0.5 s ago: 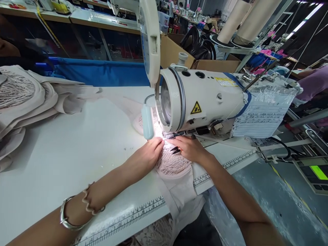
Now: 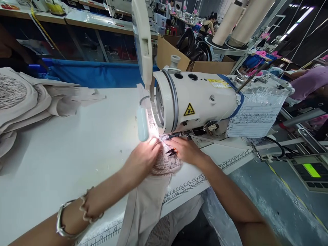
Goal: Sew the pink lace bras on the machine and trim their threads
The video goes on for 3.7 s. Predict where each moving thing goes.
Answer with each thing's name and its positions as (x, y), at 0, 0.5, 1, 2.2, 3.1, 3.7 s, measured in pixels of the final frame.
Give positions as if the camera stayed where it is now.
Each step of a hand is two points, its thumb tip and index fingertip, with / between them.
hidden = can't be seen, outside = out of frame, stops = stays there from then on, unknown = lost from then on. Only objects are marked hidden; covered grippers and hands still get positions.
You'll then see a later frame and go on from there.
pink lace bra: (160, 156) (159, 152) (155, 149) (148, 142) (140, 139) (139, 138)
black thread snips: (171, 152) (178, 153) stops
left hand: (154, 149)/(162, 146) (162, 157)/(169, 152) (162, 155)/(167, 150) (152, 149)/(163, 149) (158, 152)/(161, 150) (154, 150)/(164, 148)
right hand: (174, 146)/(163, 145) (175, 148)/(170, 151) (175, 146)/(168, 152) (174, 146)/(163, 148) (174, 146)/(164, 149) (172, 148)/(166, 152)

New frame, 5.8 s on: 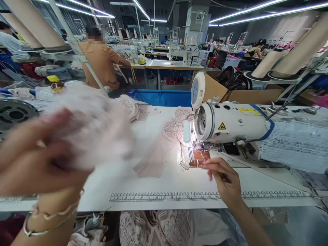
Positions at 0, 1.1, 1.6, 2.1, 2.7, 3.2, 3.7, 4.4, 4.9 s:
pink lace bra: hidden (177, 178) (179, 182) (182, 180) (198, 178) (199, 183) stops
black thread snips: (222, 176) (183, 186) (192, 187) (195, 193) (202, 154) (200, 157) (197, 162) stops
right hand: (212, 168)/(202, 170) (181, 186)/(183, 189) (184, 188)/(189, 195) (200, 192)/(195, 196) (203, 155)/(201, 156) (200, 156)/(199, 158) (200, 157)/(196, 151) (201, 160)/(194, 150) (202, 159)/(197, 154)

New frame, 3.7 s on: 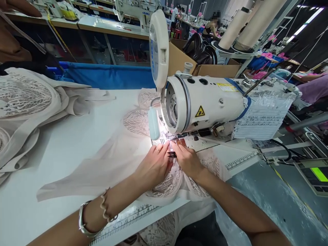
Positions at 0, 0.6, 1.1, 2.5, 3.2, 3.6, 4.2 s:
pink lace bra: (178, 178) (179, 176) (179, 176) (173, 173) (171, 165) (171, 163) (172, 160)
black thread snips: (172, 154) (172, 154) (173, 151) (183, 171) (178, 154) (179, 152) (183, 148)
left hand: (172, 159)/(169, 156) (171, 159)/(170, 145) (171, 158)/(169, 146) (169, 165)/(171, 159) (168, 160)/(168, 155) (169, 162)/(166, 155) (169, 160)/(169, 151)
right hand: (176, 148)/(170, 142) (177, 150)/(168, 141) (177, 149)/(172, 145) (182, 164)/(183, 168) (183, 152)/(170, 142) (185, 149)/(170, 143) (183, 148)/(178, 144)

